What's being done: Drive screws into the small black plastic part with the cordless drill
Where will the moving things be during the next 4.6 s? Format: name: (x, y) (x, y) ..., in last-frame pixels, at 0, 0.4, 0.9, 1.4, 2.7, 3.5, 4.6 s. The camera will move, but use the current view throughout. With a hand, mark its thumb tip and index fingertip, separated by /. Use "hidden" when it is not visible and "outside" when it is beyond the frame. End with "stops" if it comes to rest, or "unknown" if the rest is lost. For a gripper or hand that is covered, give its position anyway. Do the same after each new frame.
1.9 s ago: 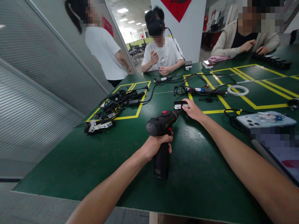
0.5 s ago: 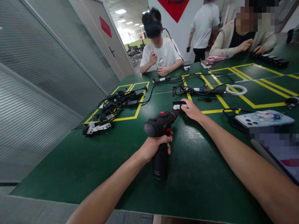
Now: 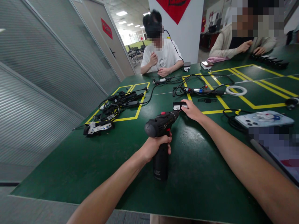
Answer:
black and red cordless drill: (160, 134) (160, 134) (160, 135) (160, 134) (160, 135) (160, 135) (185, 165)
left hand: (172, 139)/(172, 136) (172, 139)/(172, 135) (172, 140)/(172, 136) (171, 139)/(172, 135) (171, 139)/(172, 136) (171, 139)/(173, 134) (182, 171)/(184, 153)
right hand: (182, 107)/(180, 102) (182, 107)/(180, 102) (182, 107)/(180, 102) (182, 107)/(180, 102) (182, 108)/(180, 102) (182, 107)/(180, 102) (195, 95)/(187, 98)

